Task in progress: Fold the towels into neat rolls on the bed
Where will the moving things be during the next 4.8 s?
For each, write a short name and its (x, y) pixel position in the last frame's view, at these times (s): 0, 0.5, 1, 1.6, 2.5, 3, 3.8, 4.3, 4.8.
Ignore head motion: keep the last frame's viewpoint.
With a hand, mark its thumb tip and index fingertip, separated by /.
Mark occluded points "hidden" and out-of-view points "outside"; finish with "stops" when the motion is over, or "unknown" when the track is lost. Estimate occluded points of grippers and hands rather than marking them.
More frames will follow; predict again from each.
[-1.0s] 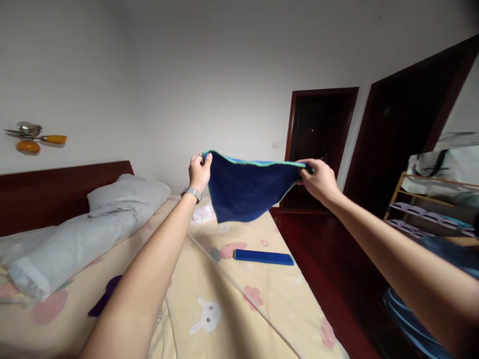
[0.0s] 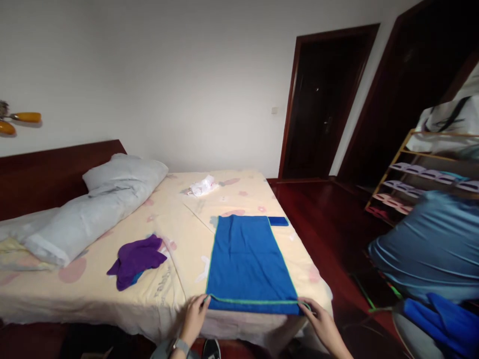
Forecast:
left hand: (211, 297)/(211, 298) (212, 285)/(209, 296) (210, 287)/(210, 295) (206, 288)/(206, 294) (208, 291)/(206, 285) (205, 297)/(208, 296) (208, 314)/(217, 296) (203, 310)/(215, 295) (205, 304)/(213, 295)
right hand: (302, 306)/(296, 303) (293, 287)/(295, 296) (295, 293)/(306, 310) (298, 293)/(306, 308) (295, 294)/(300, 306) (296, 293)/(300, 305) (297, 316)/(288, 300) (301, 314)/(290, 299) (300, 307)/(292, 297)

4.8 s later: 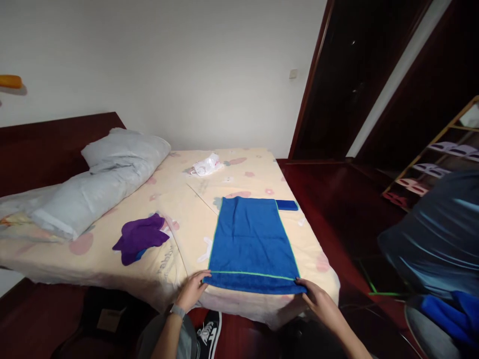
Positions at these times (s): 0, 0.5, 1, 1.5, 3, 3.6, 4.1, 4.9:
left hand: (205, 285)/(213, 276) (207, 274)/(209, 270) (206, 267)/(208, 266) (207, 270)/(208, 273) (205, 276)/(212, 270) (207, 268)/(210, 269) (208, 267)/(208, 267) (212, 267)/(213, 263)
right hand: (302, 293)/(294, 282) (300, 280)/(297, 281) (300, 277)/(298, 277) (300, 280)/(298, 279) (298, 278)/(295, 274) (303, 280)/(302, 283) (301, 277)/(302, 279) (298, 271)/(295, 270)

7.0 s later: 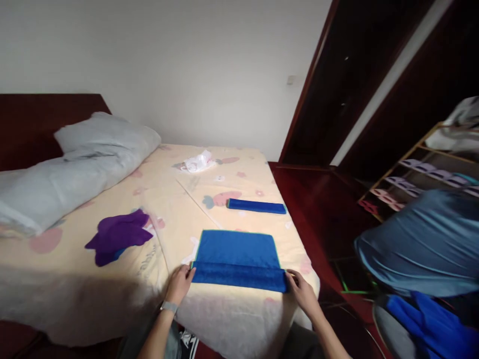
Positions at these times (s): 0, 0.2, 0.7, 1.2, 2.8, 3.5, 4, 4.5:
left hand: (196, 267)/(195, 274) (198, 265)/(195, 276) (196, 262)/(195, 263) (189, 267)/(196, 262) (199, 250)/(199, 257) (199, 252)/(197, 253) (195, 259)/(204, 249) (199, 247)/(202, 248)
right hand: (290, 274)/(288, 273) (289, 271)/(288, 275) (287, 271)/(286, 274) (287, 273)/(288, 272) (282, 260)/(280, 260) (280, 260)/(283, 261) (289, 271)/(280, 259) (282, 257)/(279, 256)

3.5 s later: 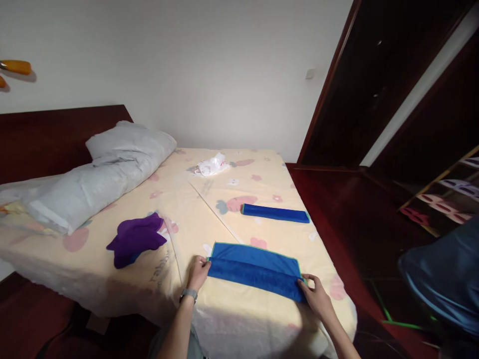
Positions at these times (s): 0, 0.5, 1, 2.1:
blue towel with green trim: (256, 270) (258, 270) (257, 266) (278, 225)
left hand: (209, 261)/(207, 262) (205, 269)/(214, 258) (209, 256)/(212, 257) (233, 213)/(230, 215)
right hand: (301, 277)/(304, 278) (311, 293)/(300, 276) (303, 275)/(299, 272) (319, 225)/(324, 225)

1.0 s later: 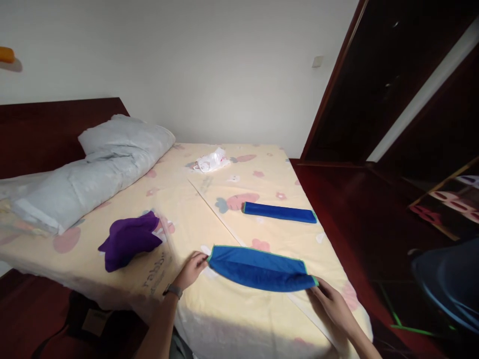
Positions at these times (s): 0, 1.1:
blue towel with green trim: (259, 270) (283, 226)
left hand: (207, 259)/(211, 260) (233, 213)/(229, 214)
right hand: (311, 282)/(306, 278) (330, 227)/(336, 227)

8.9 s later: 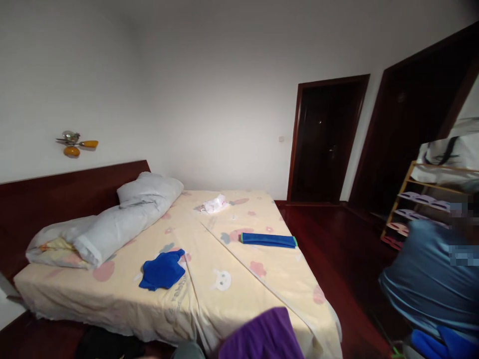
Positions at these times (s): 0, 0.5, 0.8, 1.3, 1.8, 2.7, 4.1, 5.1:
purple towel: (253, 243) (255, 178) (254, 207) (265, 278) (264, 291) (265, 282) (266, 294) (267, 290)

